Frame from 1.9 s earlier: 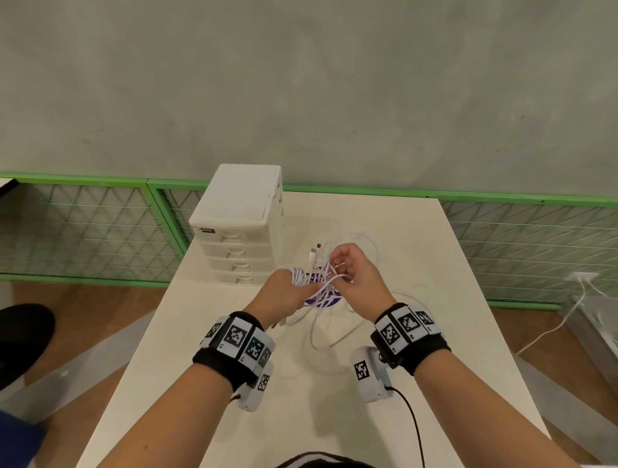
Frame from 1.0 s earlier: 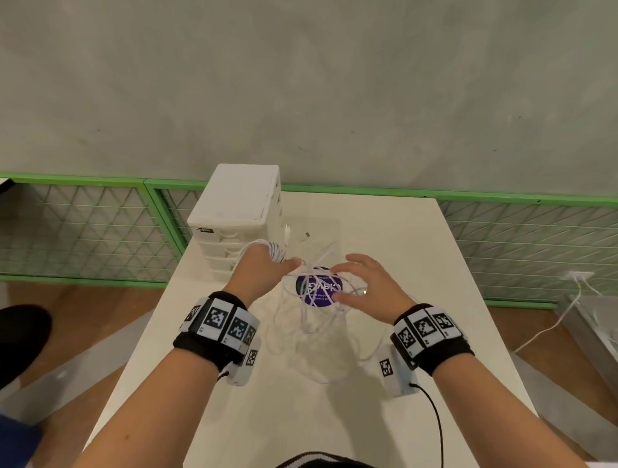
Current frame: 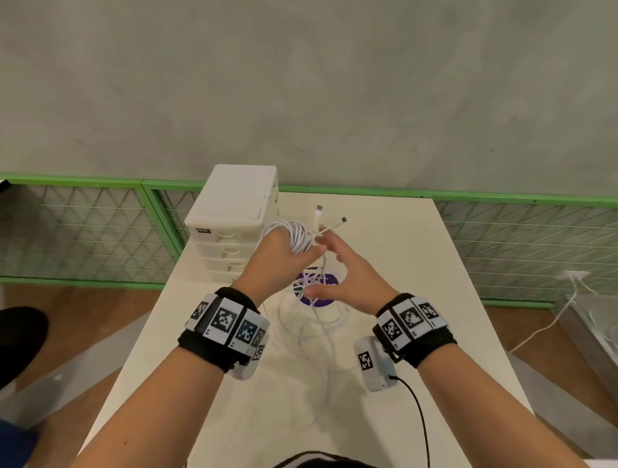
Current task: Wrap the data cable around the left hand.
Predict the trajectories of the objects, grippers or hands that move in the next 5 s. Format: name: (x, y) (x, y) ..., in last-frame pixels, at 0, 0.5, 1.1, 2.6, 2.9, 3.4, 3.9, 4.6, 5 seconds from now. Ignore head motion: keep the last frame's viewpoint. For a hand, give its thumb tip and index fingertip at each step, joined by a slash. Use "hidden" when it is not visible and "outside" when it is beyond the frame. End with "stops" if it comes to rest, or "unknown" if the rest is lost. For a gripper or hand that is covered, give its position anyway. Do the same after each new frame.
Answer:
white data cable: (297, 236) (318, 280) (295, 232) (294, 229) (315, 206) (276, 212) (313, 271) (310, 266) (313, 265)
left hand: (323, 243)/(296, 258) (334, 310)/(314, 311) (312, 230)/(293, 253) (315, 226)/(297, 250) (311, 182)/(318, 222) (305, 216)/(296, 236) (337, 285)/(311, 295) (333, 275)/(312, 287) (330, 276)/(307, 290)
right hand: (306, 288)/(318, 233) (335, 259)/(331, 256) (359, 277)/(336, 270) (306, 259)/(319, 214) (296, 275)/(290, 283) (305, 280)/(296, 290) (332, 262)/(313, 251) (332, 258)/(322, 254) (328, 258)/(314, 252)

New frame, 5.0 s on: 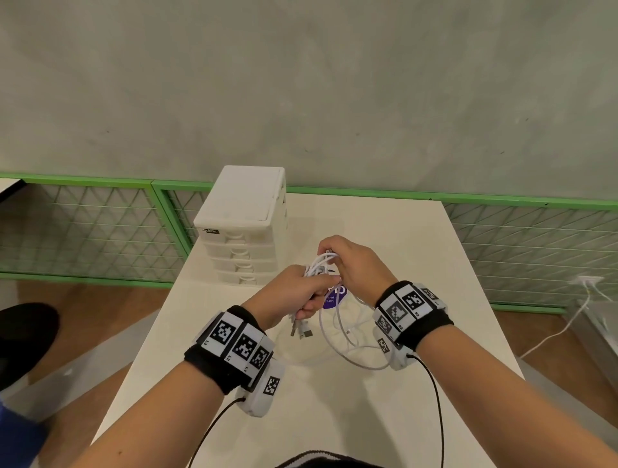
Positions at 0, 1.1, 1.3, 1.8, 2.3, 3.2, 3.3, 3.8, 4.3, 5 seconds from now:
white data cable: (321, 267) (312, 243) (302, 235) (323, 244) (293, 207) (281, 229) (270, 213) (310, 228) (322, 232) (313, 265)
left hand: (338, 279)/(315, 292) (303, 208)/(297, 249) (285, 198)/(285, 237) (324, 210)/(311, 246) (259, 179)/(314, 194) (306, 230)/(291, 247) (294, 212)/(279, 229) (336, 226)/(322, 251) (328, 217)/(325, 249) (326, 237)/(311, 278)
right hand: (336, 261)/(321, 254) (325, 301)/(329, 281) (338, 314)/(347, 285) (322, 264)/(318, 252) (312, 305)/(309, 314) (362, 276)/(358, 275) (368, 280)/(366, 279) (321, 259)/(317, 235) (330, 251)/(326, 261) (322, 259)/(324, 255)

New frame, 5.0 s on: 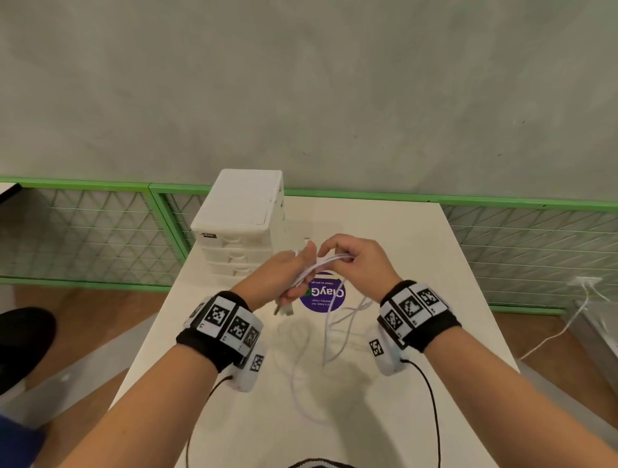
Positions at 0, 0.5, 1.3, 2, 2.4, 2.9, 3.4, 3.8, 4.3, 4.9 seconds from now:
white data cable: (311, 270) (320, 225) (309, 267) (273, 223) (279, 238) (297, 263) (314, 226) (255, 207) (311, 280) (269, 202)
left hand: (324, 242)/(309, 283) (307, 196)/(306, 236) (338, 287)/(306, 291) (305, 236)/(278, 246) (309, 251)/(279, 258) (321, 285)/(294, 282) (307, 197)/(321, 239) (294, 202)/(284, 214) (332, 254)/(323, 292) (288, 185)/(287, 212)
right hand: (320, 264)/(322, 260) (330, 268)/(331, 278) (321, 282)/(327, 281) (346, 231)/(351, 204) (325, 248)/(319, 239) (328, 245)/(314, 239) (323, 280)/(320, 285) (304, 332)/(313, 332) (335, 241)/(337, 248) (321, 295)/(319, 300)

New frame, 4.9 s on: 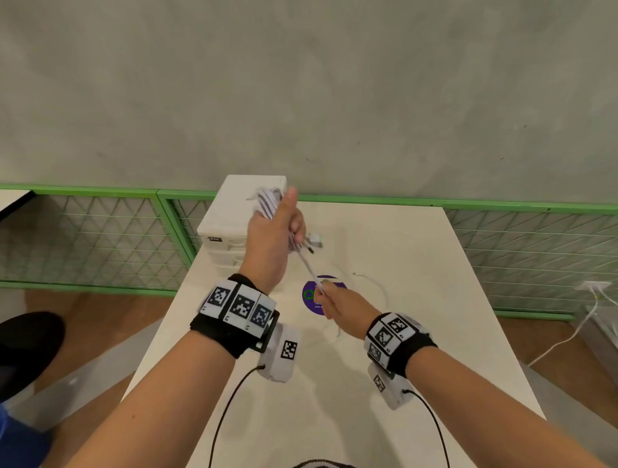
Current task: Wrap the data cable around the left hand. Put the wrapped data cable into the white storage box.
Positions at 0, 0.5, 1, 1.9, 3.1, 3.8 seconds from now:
white data cable: (272, 206) (309, 277) (321, 267) (294, 270) (375, 275) (307, 307)
left hand: (290, 189)/(289, 216) (324, 249)/(312, 279) (332, 257)/(326, 274) (312, 250)/(301, 281) (375, 216)/(378, 264) (300, 231)/(302, 256)
right hand: (323, 297)/(322, 302) (326, 269)/(323, 267) (333, 271)/(329, 267) (314, 263)/(310, 264) (387, 224)/(376, 241) (313, 233)/(313, 257)

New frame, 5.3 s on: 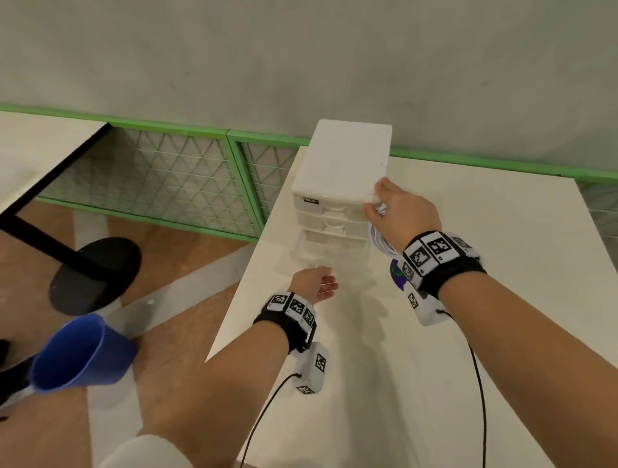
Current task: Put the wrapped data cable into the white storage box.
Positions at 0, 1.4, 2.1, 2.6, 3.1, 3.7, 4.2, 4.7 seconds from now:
white data cable: (380, 236) (333, 251) (335, 261) (331, 267) (331, 264) (325, 258) stops
translucent plastic drawer: (326, 257) (329, 285) (329, 285) (329, 285) (329, 285) (326, 279) (325, 273) (327, 249)
left hand: (332, 273)/(332, 274) (332, 240)/(328, 239) (331, 251)/(321, 248) (325, 253)/(317, 248) (320, 250)/(317, 250) (291, 201)/(298, 200) (322, 182)/(302, 166) (324, 184)/(306, 172)
right hand: (370, 203)/(377, 185) (360, 218)/(343, 227) (360, 264)/(350, 255) (360, 261)/(351, 269) (336, 270)/(336, 248) (321, 300)/(328, 264) (324, 293)/(331, 257) (339, 270)/(345, 254)

